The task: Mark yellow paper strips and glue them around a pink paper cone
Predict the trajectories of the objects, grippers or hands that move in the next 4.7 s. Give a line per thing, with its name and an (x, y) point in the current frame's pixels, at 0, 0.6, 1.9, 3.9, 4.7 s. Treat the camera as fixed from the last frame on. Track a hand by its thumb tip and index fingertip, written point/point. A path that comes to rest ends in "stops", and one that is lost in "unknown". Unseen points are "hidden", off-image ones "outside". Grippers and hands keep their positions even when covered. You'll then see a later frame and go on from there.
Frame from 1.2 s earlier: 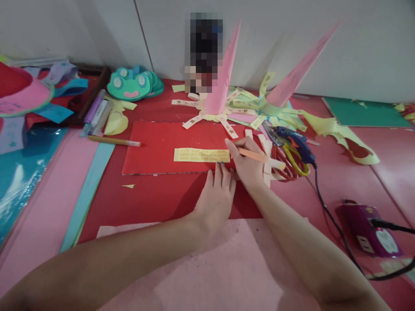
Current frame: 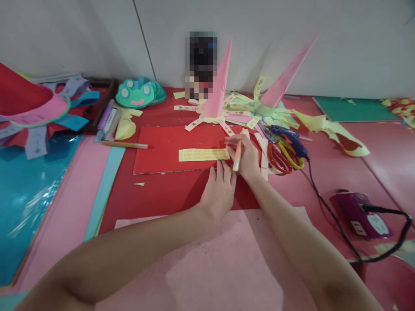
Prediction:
orange marker pen: (237, 155) (243, 158) (261, 149) (260, 151) (256, 156)
yellow paper strip: (204, 155) (205, 154) (216, 147) (222, 145) (226, 156)
left hand: (229, 184)/(231, 168) (229, 184)/(231, 168) (232, 179)/(229, 160) (240, 176)/(249, 155) (232, 180)/(229, 162)
right hand: (229, 146)/(230, 140) (228, 149)/(230, 143) (239, 146)/(248, 133) (240, 145)/(240, 137) (238, 152)/(240, 144)

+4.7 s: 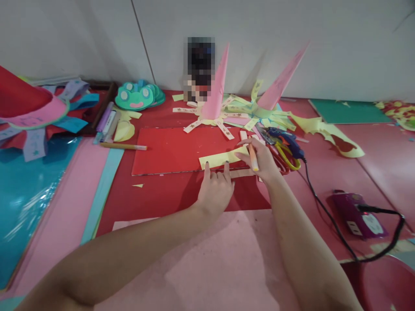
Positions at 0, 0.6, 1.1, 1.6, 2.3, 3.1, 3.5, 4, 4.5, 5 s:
orange marker pen: (253, 157) (252, 156) (251, 164) (240, 148) (233, 152) (233, 152) (229, 155) (230, 155) (240, 157) (232, 151)
left hand: (230, 181)/(226, 163) (230, 182)/(224, 164) (228, 182)/(225, 170) (227, 182)/(222, 170) (222, 185)/(221, 185) (220, 188)/(218, 181) (220, 189)/(219, 188) (221, 191)/(218, 189) (224, 186)/(220, 175) (222, 186)/(220, 172)
right hand: (235, 154)/(237, 146) (235, 153)/(239, 146) (236, 138)/(230, 144) (229, 134)/(216, 145) (216, 142)/(206, 151) (217, 141)/(209, 151) (214, 143)/(208, 153) (216, 142)/(208, 148) (218, 141)/(213, 151) (210, 144)/(214, 156)

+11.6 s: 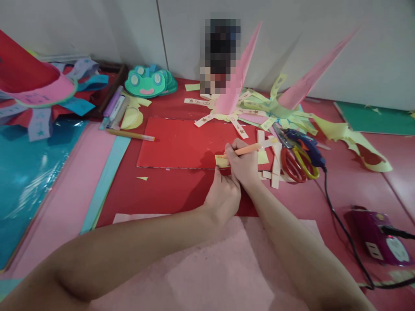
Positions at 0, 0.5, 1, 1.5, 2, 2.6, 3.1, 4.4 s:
left hand: (229, 187)/(226, 184) (231, 188)/(227, 180) (232, 187)/(229, 171) (230, 187)/(228, 173) (231, 187)/(230, 171) (229, 188)/(227, 181) (230, 187)/(228, 176) (232, 187)/(231, 169)

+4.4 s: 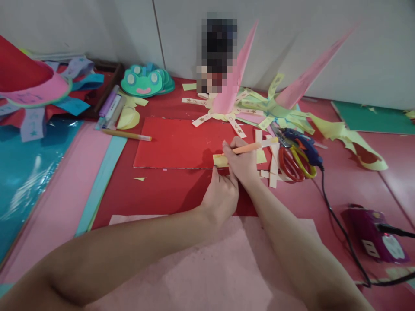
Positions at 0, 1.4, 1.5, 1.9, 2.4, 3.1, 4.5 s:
orange marker pen: (248, 148) (249, 147) (248, 148) (248, 147) (247, 147) (260, 145) (238, 162)
yellow paper strip: (238, 159) (238, 159) (238, 159) (238, 159) (238, 159) (236, 159) (242, 168)
red rectangular board: (198, 143) (198, 143) (198, 143) (198, 143) (198, 143) (198, 143) (201, 154)
left hand: (230, 187)/(229, 169) (230, 187)/(228, 169) (230, 187)/(228, 170) (230, 187)/(228, 169) (230, 187)/(228, 169) (228, 187)/(230, 166) (240, 195)/(228, 179)
right hand: (225, 143)/(235, 155) (226, 144)/(235, 155) (225, 145)/(235, 155) (225, 146)/(235, 156) (224, 146)/(235, 156) (233, 142)/(241, 153) (230, 146)/(225, 146)

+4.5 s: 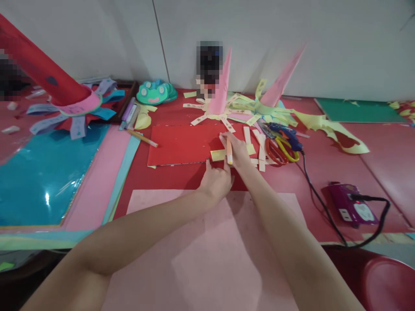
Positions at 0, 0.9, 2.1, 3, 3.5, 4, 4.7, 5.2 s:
orange marker pen: (229, 149) (228, 166) (252, 153) (239, 150) stops
yellow paper strip: (231, 153) (229, 166) (226, 161) stops
red rectangular board: (198, 144) (196, 154) (195, 150) stops
left hand: (231, 175)/(222, 164) (223, 189)/(222, 180) (227, 186)/(226, 170) (223, 185)/(221, 173) stops
right hand: (221, 137)/(218, 138) (223, 151)/(219, 150) (231, 136)/(223, 141) (216, 148)/(225, 159) stops

